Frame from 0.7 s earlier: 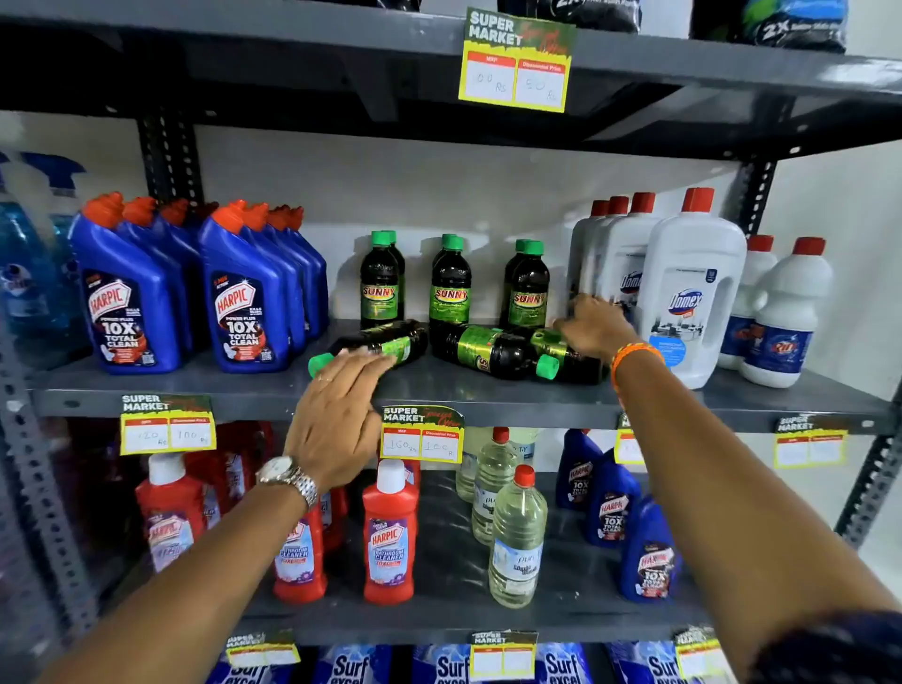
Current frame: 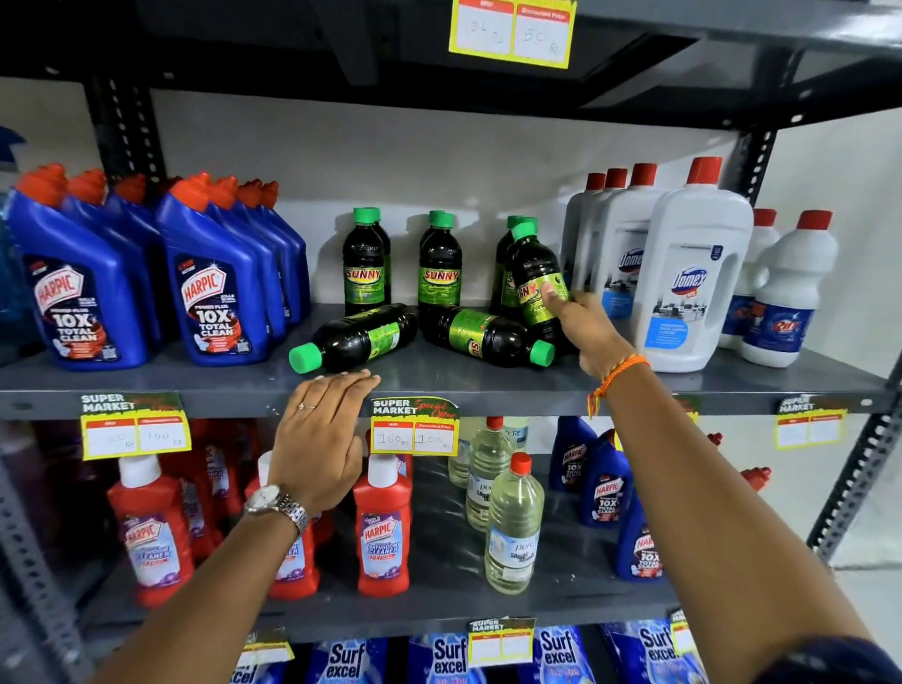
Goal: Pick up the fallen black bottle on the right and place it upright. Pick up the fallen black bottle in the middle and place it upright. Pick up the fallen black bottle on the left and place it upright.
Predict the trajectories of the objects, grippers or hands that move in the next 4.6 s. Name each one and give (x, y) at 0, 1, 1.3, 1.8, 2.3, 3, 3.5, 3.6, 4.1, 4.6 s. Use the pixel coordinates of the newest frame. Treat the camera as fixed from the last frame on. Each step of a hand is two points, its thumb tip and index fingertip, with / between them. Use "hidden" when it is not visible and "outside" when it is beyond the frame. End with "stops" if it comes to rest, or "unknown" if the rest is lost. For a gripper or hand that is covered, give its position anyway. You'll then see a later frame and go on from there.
black Sunny bottle with green cap: (483, 337) (483, 337) (483, 337) (468, 338) (467, 298) (458, 297) stops
black Sunny bottle with green cap: (361, 338) (361, 338) (361, 338) (361, 338) (361, 338) (361, 338) (361, 338) (361, 338) (340, 338) (348, 298)
left hand: (347, 437)/(369, 384) (350, 433)/(367, 382) (346, 442)/(367, 381) (341, 443)/(365, 386) (344, 443)/(366, 384) (344, 440)/(366, 384) (338, 444)/(356, 380) (312, 438)/(311, 374) (282, 442)/(284, 380) (283, 436)/(285, 380)
right hand: (543, 287)/(548, 298) (535, 334)/(554, 311) (535, 310)/(565, 319) (464, 339)/(511, 334) (449, 275)/(483, 245) (444, 347)/(478, 310) (433, 342)/(490, 302) (441, 336)/(496, 283) (344, 371)/(323, 323) (333, 265)/(345, 270)

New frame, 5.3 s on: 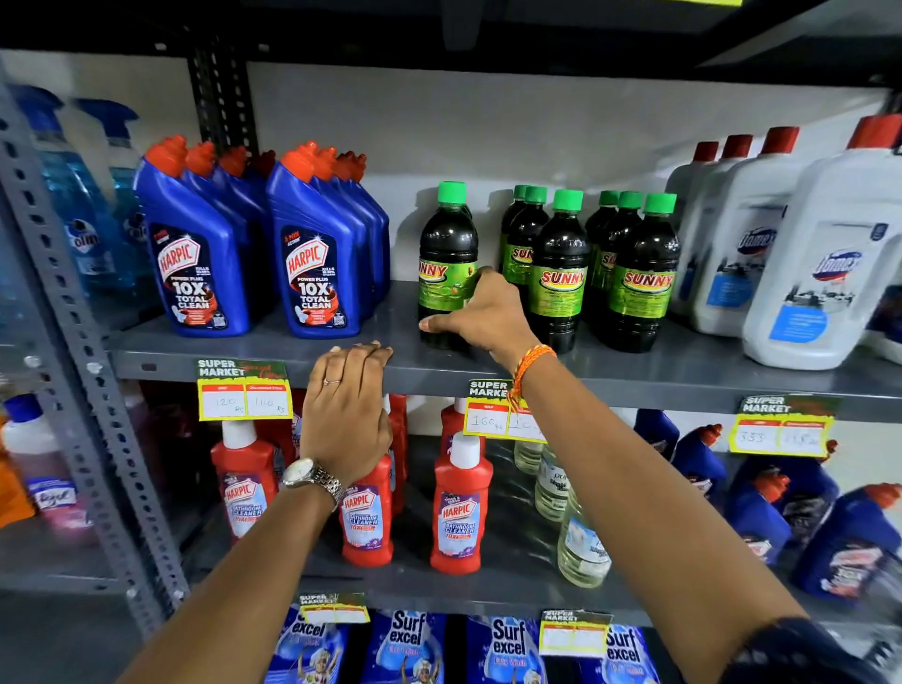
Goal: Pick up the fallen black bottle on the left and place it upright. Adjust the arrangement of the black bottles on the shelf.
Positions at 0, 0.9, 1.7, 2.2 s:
left hand: (372, 413)/(380, 354) (445, 335)/(404, 289) (460, 334)/(429, 302) (456, 342)/(420, 309)
right hand: (417, 325)/(459, 289) (535, 336)/(596, 293) (516, 332)/(543, 299) (524, 342)/(563, 304)

